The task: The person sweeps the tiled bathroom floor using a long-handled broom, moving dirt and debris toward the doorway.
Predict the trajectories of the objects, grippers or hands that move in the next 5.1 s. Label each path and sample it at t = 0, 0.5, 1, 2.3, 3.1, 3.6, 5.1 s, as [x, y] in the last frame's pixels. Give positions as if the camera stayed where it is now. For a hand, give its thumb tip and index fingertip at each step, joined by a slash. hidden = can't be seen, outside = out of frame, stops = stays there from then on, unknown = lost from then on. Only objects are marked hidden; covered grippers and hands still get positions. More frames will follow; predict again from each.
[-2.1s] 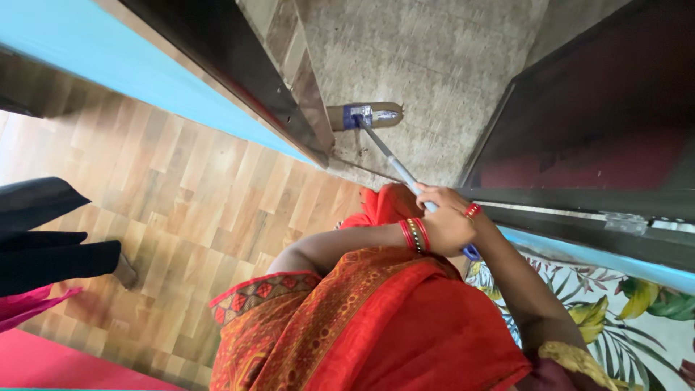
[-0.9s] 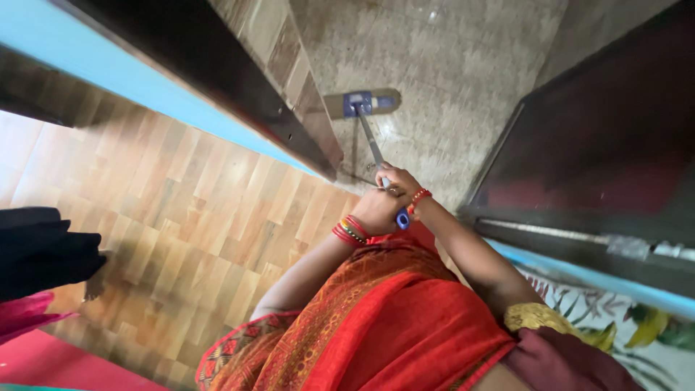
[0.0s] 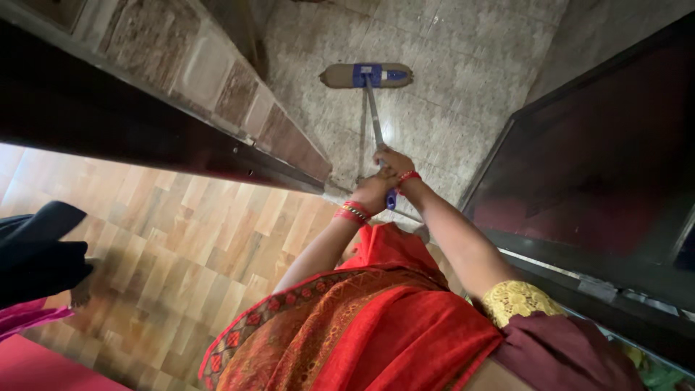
long-handled floor broom with blue and brown head: [374, 109] [387, 144] [401, 162] [427, 170] [460, 124] [444, 169] [422, 156]
left hand: [392, 194]/[402, 179] [389, 240]/[403, 226] [395, 250]/[398, 242] [407, 253]/[408, 245] [430, 215]/[438, 209] [416, 251]/[419, 250] [425, 247]/[426, 245]
right hand: [376, 160]/[377, 159] [381, 204]/[383, 200] [387, 215]/[389, 212] [395, 218]/[400, 212] [428, 186]/[428, 181] [411, 222]/[414, 218] [412, 218]/[414, 216]

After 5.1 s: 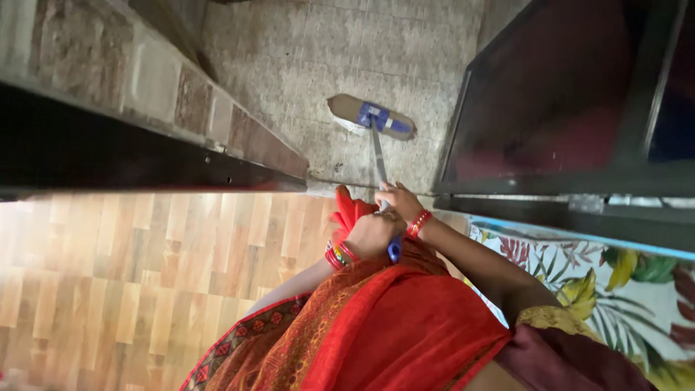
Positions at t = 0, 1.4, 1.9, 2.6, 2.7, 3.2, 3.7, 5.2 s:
long-handled floor broom with blue and brown head: [377, 144] [327, 153] [306, 100] [339, 153] [334, 141] [325, 91] [370, 145] [388, 148]
left hand: [396, 233]/[397, 231] [388, 226]/[384, 223] [365, 178]/[362, 166] [371, 232]/[369, 227] [367, 219]/[367, 214] [372, 163]/[378, 149] [386, 228]/[389, 219] [393, 229]/[397, 228]
right hand: [382, 207]/[384, 204] [363, 205]/[362, 201] [334, 159]/[335, 158] [353, 205]/[350, 202] [348, 193]/[345, 191] [352, 140]/[347, 135] [371, 199]/[375, 194] [379, 208]/[381, 200]

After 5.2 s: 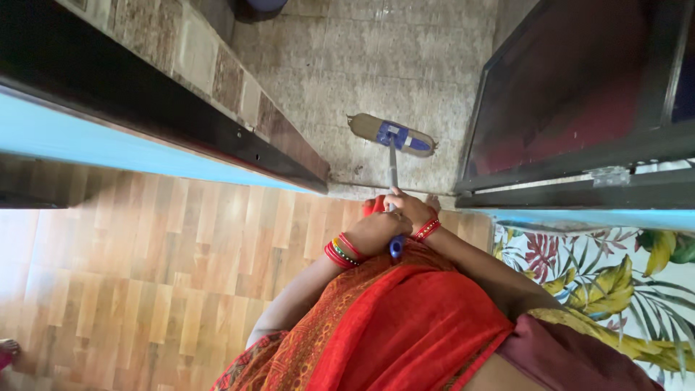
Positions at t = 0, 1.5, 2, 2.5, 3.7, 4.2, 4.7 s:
long-handled floor broom with blue and brown head: [393, 157] [403, 154] [412, 86] [412, 134] [419, 103] [392, 144] [384, 88]
left hand: [399, 236]/[403, 235] [411, 230]/[413, 225] [421, 172]/[430, 164] [409, 215]/[409, 208] [420, 194]/[420, 190] [412, 223]/[413, 217] [408, 166]/[410, 159]
right hand: [386, 215]/[389, 208] [398, 204]/[397, 193] [410, 146]/[405, 134] [393, 184]/[397, 179] [405, 167]/[403, 158] [394, 194]/[392, 191] [387, 132]/[386, 128]

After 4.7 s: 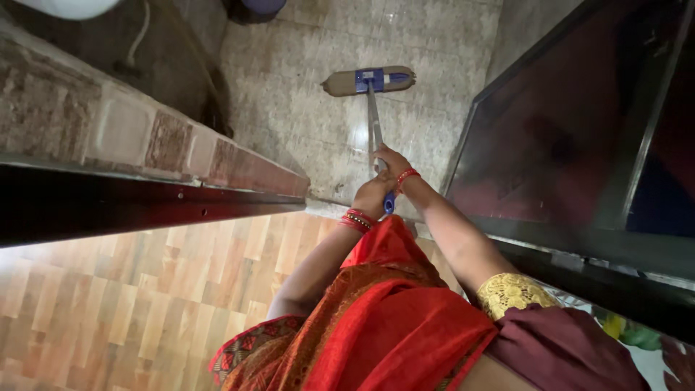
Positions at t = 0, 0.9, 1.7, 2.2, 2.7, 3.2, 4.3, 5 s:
long-handled floor broom with blue and brown head: [374, 112] [332, 167] [330, 133] [363, 181] [358, 119] [374, 147] [392, 112] [405, 158]
left hand: [392, 195]/[395, 189] [366, 243]/[363, 239] [382, 216]/[386, 208] [394, 259]/[394, 250] [391, 202]/[396, 187] [400, 228]/[403, 225] [409, 205]/[410, 196] [406, 242]/[409, 234]
right hand: [375, 154]/[374, 149] [345, 211]/[344, 207] [360, 186]/[355, 182] [373, 213]/[373, 216] [371, 169]/[370, 162] [383, 198]/[385, 194] [395, 154]/[391, 154] [394, 202]/[396, 201]

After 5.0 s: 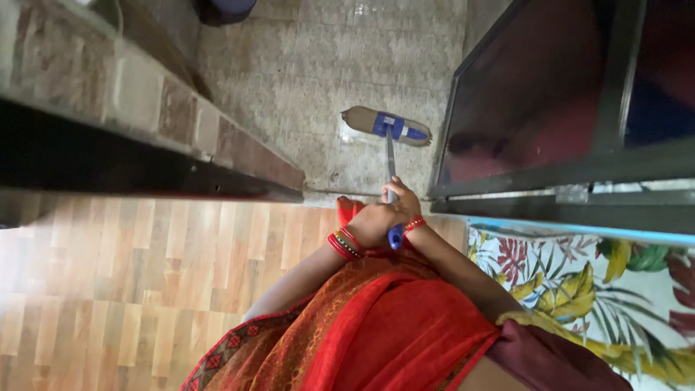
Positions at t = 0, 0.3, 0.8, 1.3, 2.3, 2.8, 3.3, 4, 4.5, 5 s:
long-handled floor broom with blue and brown head: [390, 151] [395, 109] [401, 122] [392, 164] [392, 147] [367, 153] [361, 96] [333, 161] [293, 106] [324, 142]
left hand: [398, 233]/[400, 225] [402, 189]/[407, 181] [400, 208]/[400, 201] [390, 242]/[392, 236] [396, 229]/[395, 228] [392, 232]/[392, 226] [384, 186]/[382, 179] [389, 231]/[385, 231] [343, 168]/[342, 162] [377, 217]/[378, 208]
right hand: [384, 196]/[386, 195] [388, 145]/[391, 144] [387, 168]/[388, 163] [377, 209]/[381, 206] [382, 200]/[384, 198] [376, 203]/[374, 200] [360, 158]/[360, 151] [354, 199]/[349, 198] [312, 148]/[313, 147] [346, 189]/[349, 186]

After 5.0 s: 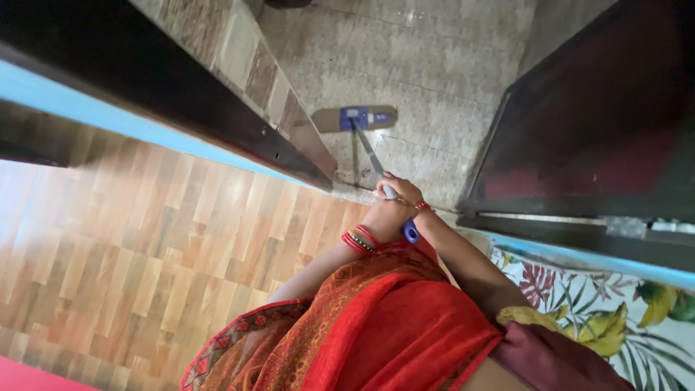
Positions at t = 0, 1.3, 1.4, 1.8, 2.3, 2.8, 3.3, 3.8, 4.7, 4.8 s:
long-handled floor broom with blue and brown head: [366, 144] [385, 138] [395, 155] [405, 153] [411, 100] [423, 159] [436, 128] [447, 117] [453, 133] [458, 120]
left hand: [405, 227]/[408, 218] [408, 223]/[413, 218] [411, 235]/[417, 229] [416, 237]/[418, 228] [423, 188]/[434, 176] [410, 242]/[420, 235] [425, 212]/[433, 207] [432, 207]/[443, 201] [425, 211]/[432, 209] [432, 205]/[436, 204]
right hand: [378, 193]/[381, 191] [386, 195]/[389, 187] [391, 204]/[394, 198] [399, 203]/[402, 200] [407, 158]/[409, 139] [399, 209]/[404, 202] [420, 189]/[417, 175] [427, 183]/[425, 164] [421, 195]/[423, 182] [425, 186]/[428, 172]

